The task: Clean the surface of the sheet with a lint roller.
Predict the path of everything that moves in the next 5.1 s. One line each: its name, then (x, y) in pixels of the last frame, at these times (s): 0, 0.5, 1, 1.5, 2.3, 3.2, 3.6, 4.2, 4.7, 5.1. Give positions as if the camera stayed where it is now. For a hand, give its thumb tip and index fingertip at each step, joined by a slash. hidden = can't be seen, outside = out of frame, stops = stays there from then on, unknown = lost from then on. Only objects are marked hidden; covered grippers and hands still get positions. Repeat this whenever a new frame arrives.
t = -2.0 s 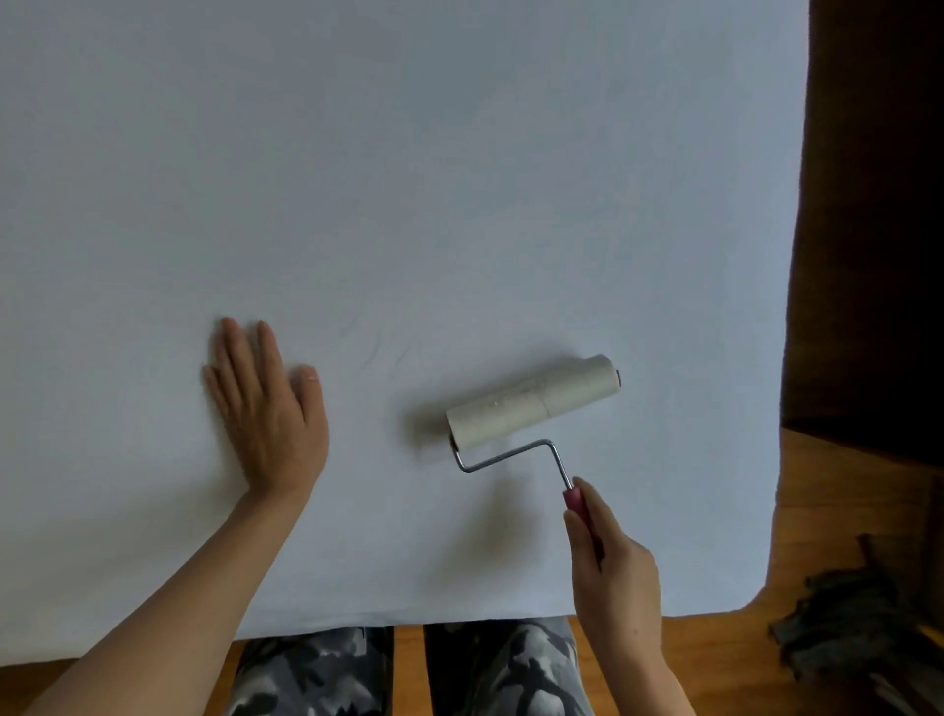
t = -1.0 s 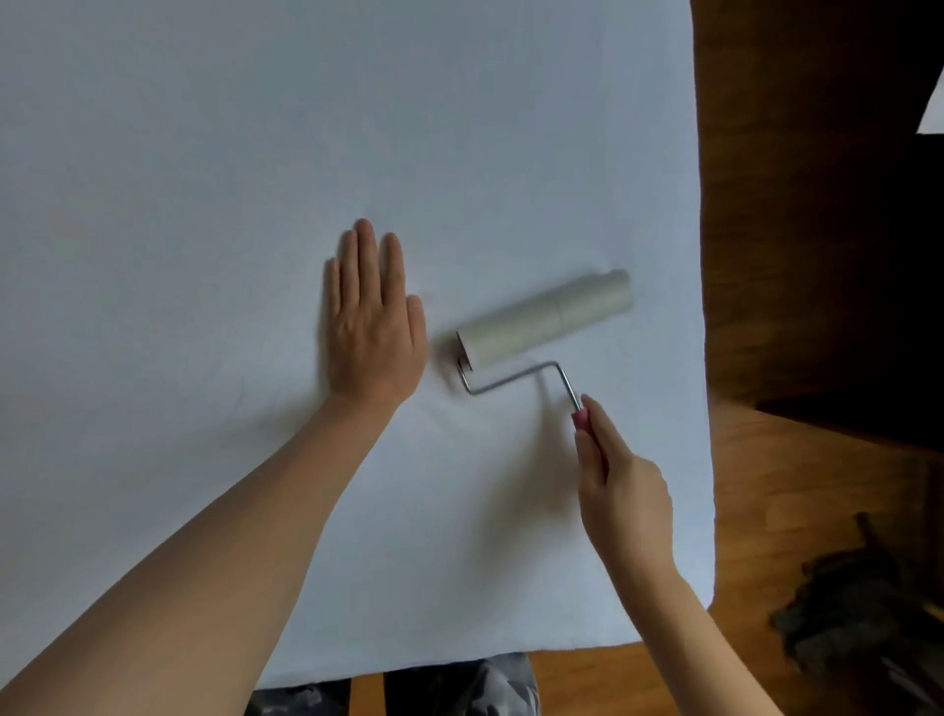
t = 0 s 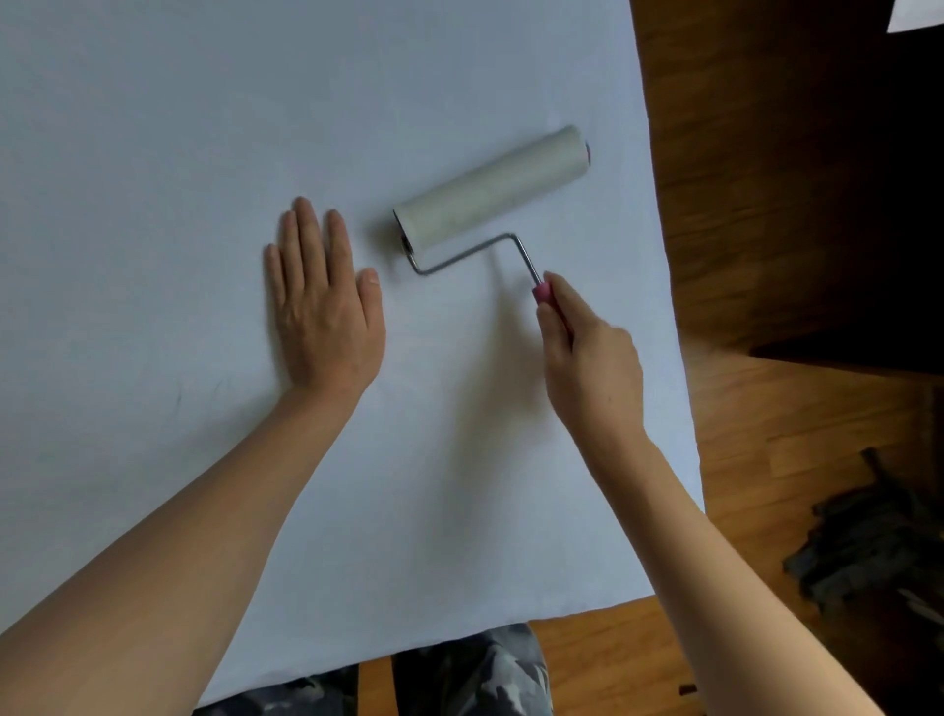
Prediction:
lint roller with pink handle: (493, 189) (575, 374) (197, 216) outside (305, 442) outside (232, 455) (386, 510) outside outside
left hand: (359, 266)/(324, 213) (363, 263)/(328, 204) outside outside outside outside outside outside outside outside
right hand: (546, 293)/(543, 273) (607, 492)/(608, 460) (300, 332)/(300, 341) (71, 342)/(125, 385) (367, 526)/(376, 557) outside/(52, 472) (310, 507)/(334, 505) (473, 561)/(460, 547) (28, 581)/(93, 561) outside

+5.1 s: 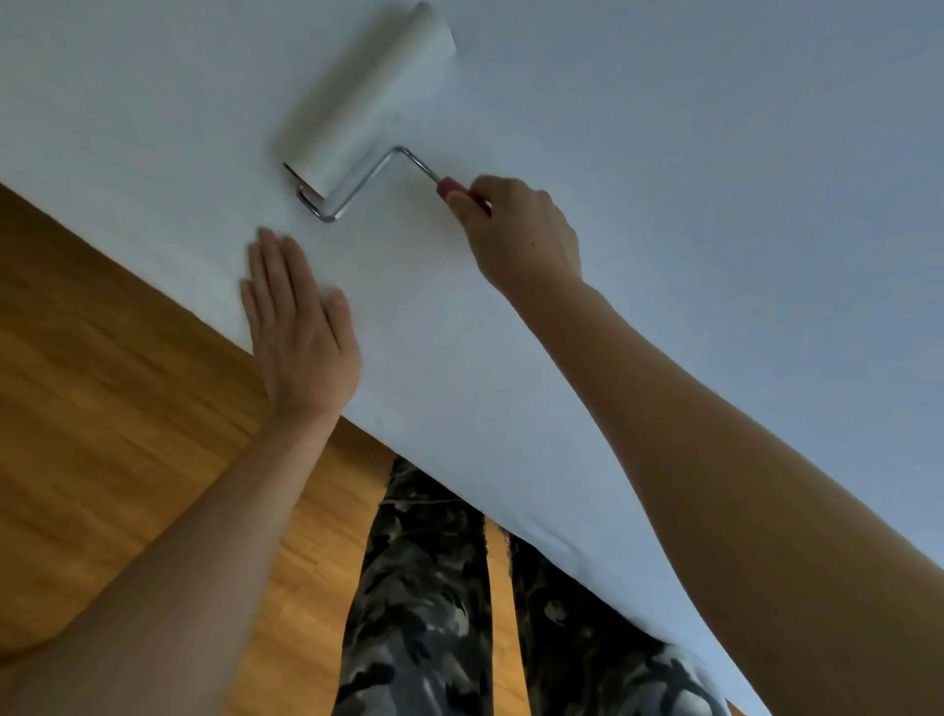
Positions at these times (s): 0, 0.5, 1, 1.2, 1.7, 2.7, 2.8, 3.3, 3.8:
lint roller with pink handle: (372, 100) (421, 158) (672, 455) (706, 499) outside outside outside outside hidden
left hand: (325, 285)/(277, 237) (312, 279)/(262, 229) (337, 310)/(282, 271) (408, 397)/(368, 343) outside/(735, 632) outside outside outside outside
right hand: (454, 181)/(470, 222) (499, 243)/(510, 276) (749, 552)/(752, 568) (805, 603)/(803, 624) outside outside outside outside outside

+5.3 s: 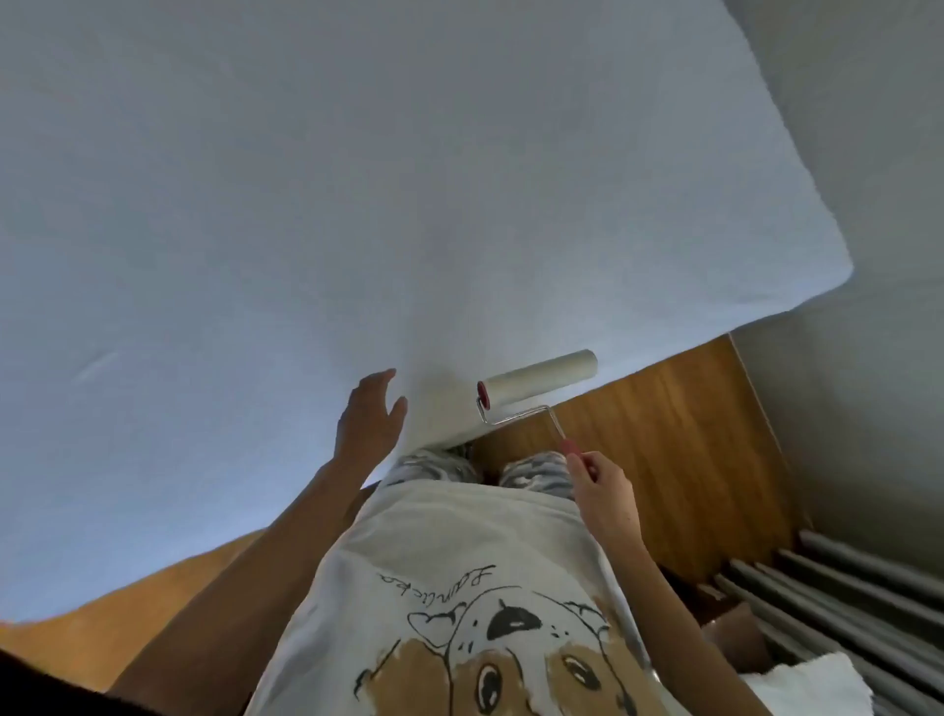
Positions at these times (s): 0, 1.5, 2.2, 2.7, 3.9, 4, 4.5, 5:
lint roller with pink handle: (538, 378) (339, 268) (468, 320) (447, 312) (437, 320) (460, 324) (365, 309) (285, 349)
left hand: (401, 397)/(391, 370) (340, 360)/(312, 353) (340, 362)/(312, 355) (340, 362)/(313, 355) (335, 375)/(310, 367) (335, 375)/(310, 366) (334, 377)/(309, 367) (298, 415)/(270, 411)
right hand: (568, 456)/(563, 475) (384, 281)/(372, 274) (504, 345)/(490, 332) (483, 333)/(468, 325) (473, 323)/(462, 320) (497, 328)/(483, 320) (407, 320)/(404, 318) (331, 347)/(325, 346)

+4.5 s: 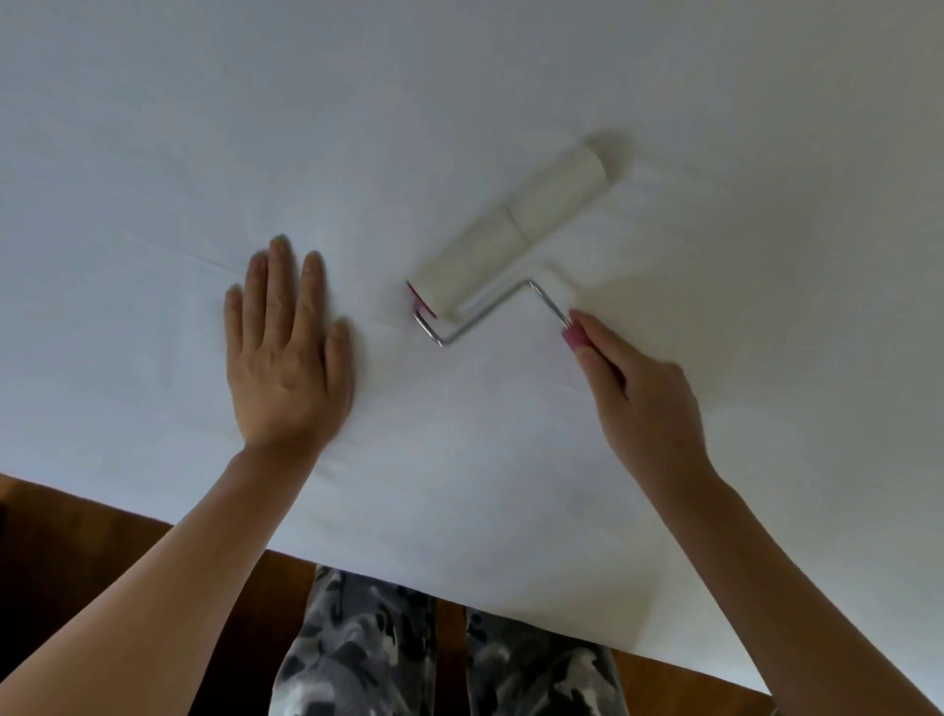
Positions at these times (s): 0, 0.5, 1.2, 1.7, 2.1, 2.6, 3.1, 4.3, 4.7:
lint roller with pink handle: (509, 230) (252, 167) (546, 394) (309, 223) (91, 193) (428, 372) (318, 303) (663, 377) (639, 429)
left hand: (329, 312)/(297, 247) (195, 325)/(145, 267) (192, 326)/(140, 268) (182, 353)/(135, 293) (97, 368)/(37, 318) (126, 373)/(67, 321) (185, 394)/(137, 339) (547, 287)/(556, 223) (546, 285)/(556, 220)
right hand: (572, 339)/(564, 317) (363, 259)/(361, 237) (624, 496)/(610, 461) (403, 314)/(404, 289) (221, 260)/(242, 271) (508, 465)/(509, 430) (413, 391)/(408, 365) (637, 507)/(617, 492) (634, 555)/(612, 524)

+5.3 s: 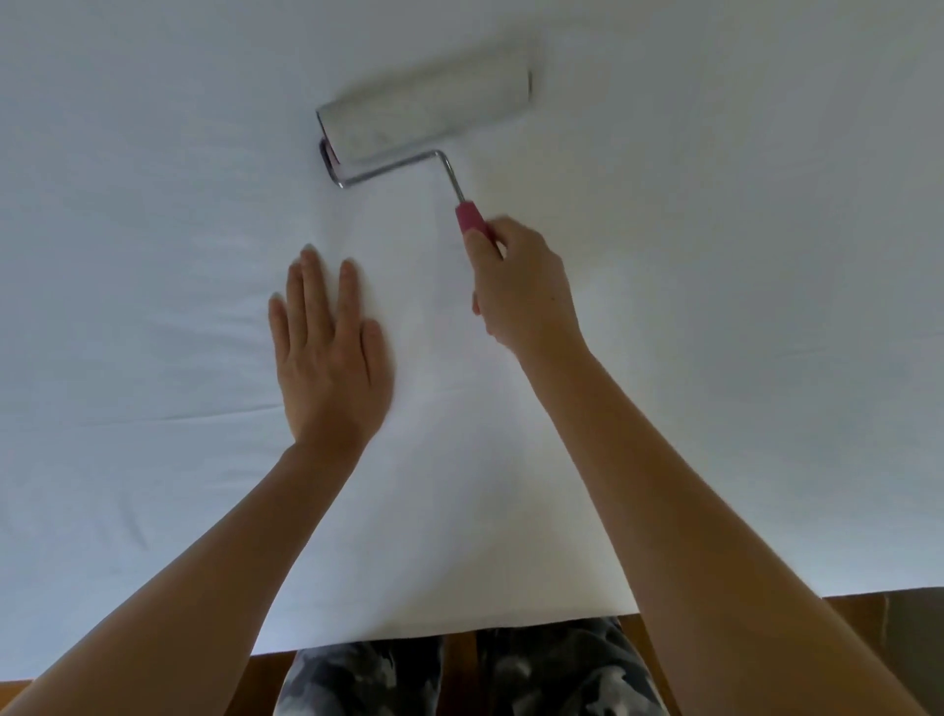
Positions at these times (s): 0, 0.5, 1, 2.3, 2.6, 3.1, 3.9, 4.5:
lint roller with pink handle: (426, 106) (515, 327) outside outside (931, 369) outside outside outside
left hand: (361, 313)/(338, 259) (357, 326)/(335, 267) (746, 358)/(689, 319) (821, 211)/(785, 157) (818, 211)/(782, 158) (835, 214)/(802, 160) (926, 332)/(897, 281) (922, 334)/(884, 283)
right hand: (474, 227)/(464, 250) (578, 459)/(556, 445) outside outside outside outside outside outside

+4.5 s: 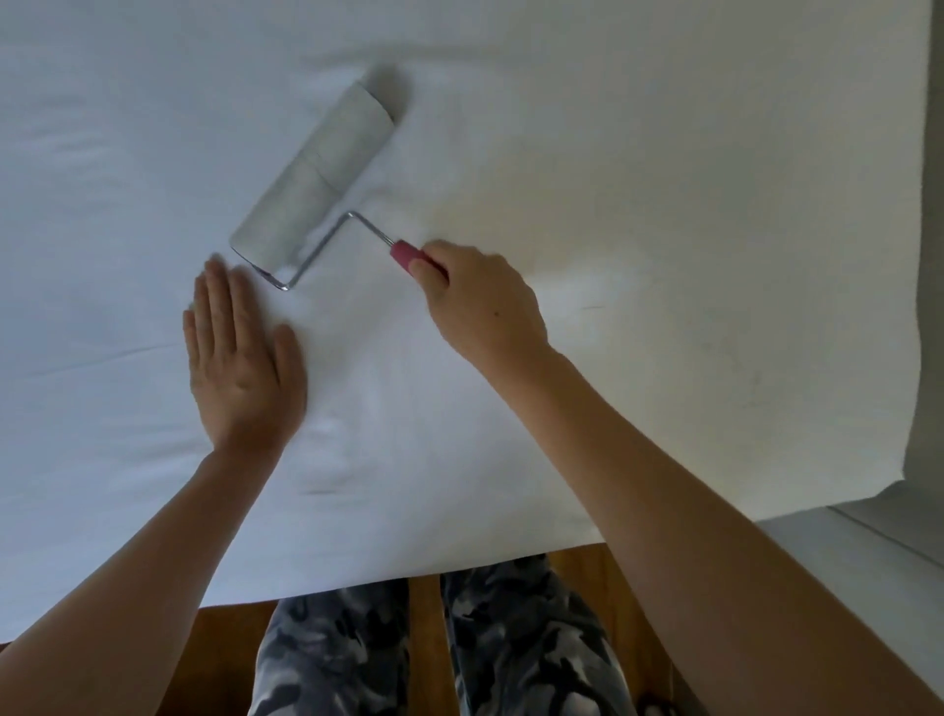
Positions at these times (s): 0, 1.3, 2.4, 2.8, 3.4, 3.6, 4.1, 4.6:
lint roller with pink handle: (314, 183) (652, 89) (635, 9) (645, 138) (641, 115) outside (585, 197) (558, 115)
left hand: (273, 321)/(225, 269) (445, 263)/(409, 206) (446, 260)/(408, 203) (445, 259)/(408, 200) (447, 259)/(412, 199) (412, 256)/(378, 194) (374, 247)/(325, 192) (373, 249)/(327, 194)
right hand: (417, 251)/(432, 283) (679, 209)/(656, 232) (657, 124)/(644, 155) (664, 268)/(643, 272) (660, 238)/(636, 253) (629, 60)/(612, 94) (623, 310)/(603, 321) (585, 215)/(570, 244)

